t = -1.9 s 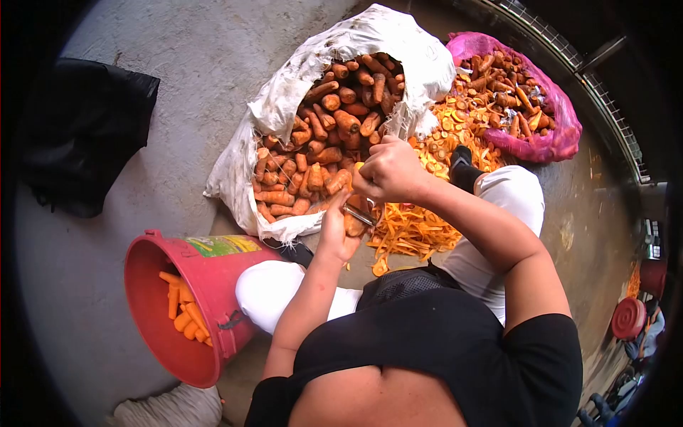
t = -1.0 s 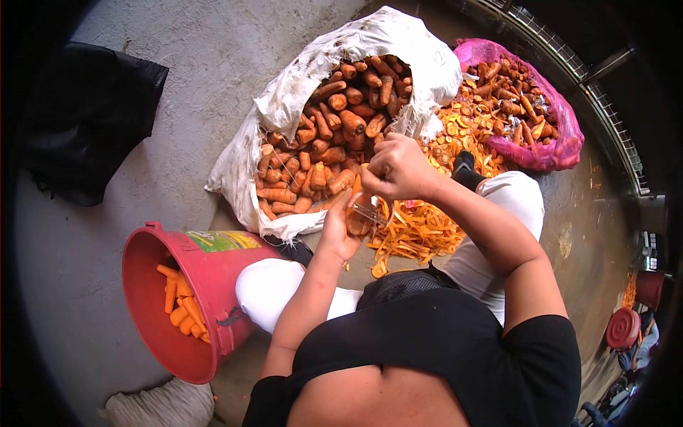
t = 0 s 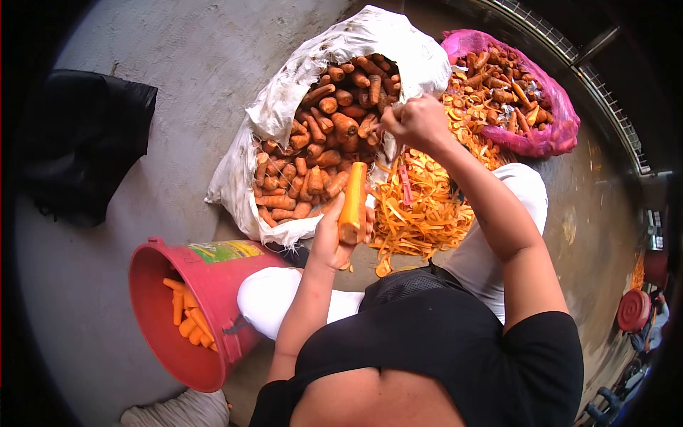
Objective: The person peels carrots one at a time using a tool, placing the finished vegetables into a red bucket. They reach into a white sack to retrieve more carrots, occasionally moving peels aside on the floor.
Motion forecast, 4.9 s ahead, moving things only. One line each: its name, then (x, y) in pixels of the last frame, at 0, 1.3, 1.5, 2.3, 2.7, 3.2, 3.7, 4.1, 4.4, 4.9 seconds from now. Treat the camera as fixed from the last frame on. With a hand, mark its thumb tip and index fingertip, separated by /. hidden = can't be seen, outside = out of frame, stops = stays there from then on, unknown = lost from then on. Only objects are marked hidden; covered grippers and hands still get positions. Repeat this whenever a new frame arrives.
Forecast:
large carrot: (353, 202) (349, 202) (354, 206) (354, 203) (355, 202) (359, 198) (353, 203) (358, 204) (350, 193) (344, 183)
loop-handled vegetable peeler: (391, 149) (365, 198) (360, 213) (370, 186) (358, 214) (390, 140) (357, 213) (388, 148) (393, 160) (392, 180)
red-handled knife: (404, 179) (404, 179) (404, 179) (404, 179) (404, 179) (404, 179) (404, 179) (404, 179) (404, 179) (391, 145)
left hand: (338, 193)/(365, 189) (333, 190)/(355, 188) (338, 195)/(359, 195) (342, 191)/(363, 199) (338, 191)/(361, 196) (344, 187)/(369, 193) (334, 190)/(356, 191) (345, 193)/(372, 194) (340, 185)/(355, 182) (357, 186)/(334, 175)
right hand: (389, 113)/(403, 131) (356, 162)/(372, 172) (353, 178)/(377, 184) (361, 148)/(372, 161) (353, 177)/(377, 185) (396, 97)/(409, 116) (350, 180)/(368, 185) (395, 115)/(410, 132) (403, 148)/(423, 158) (404, 188)/(411, 183)

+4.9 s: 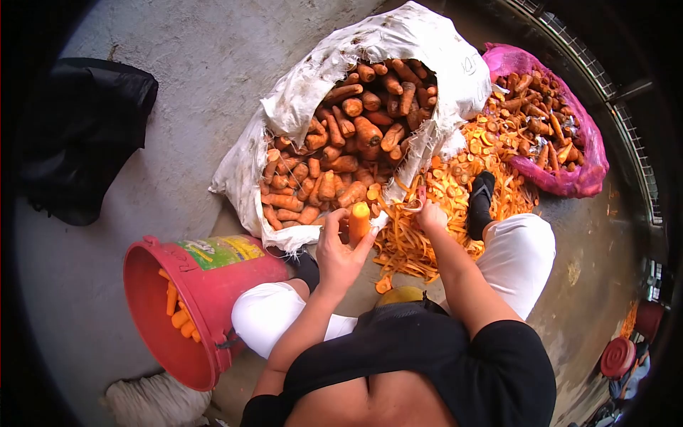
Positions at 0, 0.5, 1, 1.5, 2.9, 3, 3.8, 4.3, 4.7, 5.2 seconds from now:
large carrot: (360, 224) (334, 231) (332, 246) (334, 268) (339, 251) (338, 251) (342, 255) (334, 265) (327, 266) (326, 263)
loop-handled vegetable peeler: (409, 200) (416, 196) (393, 221) (373, 231) (394, 261) (391, 267) (397, 260) (434, 246) (369, 311) (369, 303)
red-handled knife: (422, 195) (423, 244) hidden hidden hidden hidden hidden outside outside outside
left hand: (373, 230)/(350, 213) (329, 218)/(341, 214) (340, 241)/(331, 244) (352, 289)/(346, 249) (340, 263)/(338, 241) (341, 261)/(337, 242) (338, 266)/(338, 243) (351, 274)/(347, 260) (346, 276)/(345, 267) (345, 270)/(341, 260)
right hand: (420, 211)/(428, 206) (427, 209)/(436, 205) (390, 214)/(373, 229) (353, 243)/(349, 230) (384, 266)/(387, 268) (382, 268)/(385, 277) (386, 263)/(386, 257) (425, 249)/(428, 245) (362, 306)/(371, 295) (362, 301)/(372, 290)

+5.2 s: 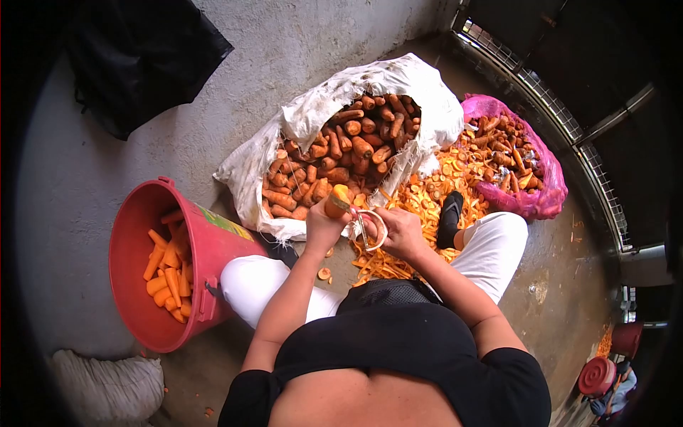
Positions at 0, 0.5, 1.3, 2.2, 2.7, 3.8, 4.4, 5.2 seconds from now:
loop-handled vegetable peeler: (370, 230) (398, 204) (372, 226) (408, 190) (379, 226) (383, 229) (390, 221) (383, 226)
red-handled knife: (353, 211) (393, 197) (355, 208) (404, 185) (359, 209) (365, 211) (375, 202) (368, 207)
left hand: (350, 211)/(347, 205) (354, 219)/(353, 215) (356, 213)/(353, 209) (357, 222)/(350, 216) (357, 224)/(367, 214) (356, 214)/(355, 203) (351, 211)/(341, 202) (350, 214)/(343, 205)
right hand: (365, 224)/(373, 219) (398, 201)/(402, 202) (365, 220)/(371, 214) (401, 188)/(400, 192) (372, 219)/(387, 216) (378, 225)/(385, 222) (381, 215)/(380, 211) (375, 221)/(374, 217)

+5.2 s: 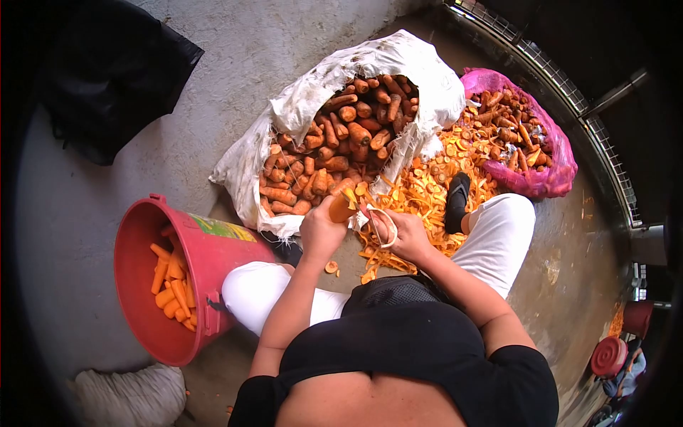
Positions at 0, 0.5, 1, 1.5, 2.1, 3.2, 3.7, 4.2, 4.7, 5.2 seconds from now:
loop-handled vegetable peeler: (382, 226) (383, 209) (400, 189) (390, 162) (408, 180) (372, 220) (370, 220) (371, 219) (373, 214) (375, 214)
red-handled knife: (365, 207) (375, 200) (401, 199) (380, 181) (406, 188) (361, 206) (358, 205) (360, 206) stops
left hand: (346, 215)/(338, 206) (350, 213)/(343, 203) (331, 210)/(319, 195) (331, 218)/(321, 205) (359, 223)/(354, 220) (330, 209)/(322, 192) (334, 210)/(324, 199) (332, 213)/(327, 201) (342, 211)/(335, 204) (347, 211)/(340, 206)
right hand: (373, 223)/(373, 216) (380, 208)/(387, 213) (397, 192)/(392, 200) (369, 167)/(355, 170) (404, 173)/(392, 183) (365, 220)/(370, 220) (364, 220)/(366, 216) (367, 219)/(375, 224) stops

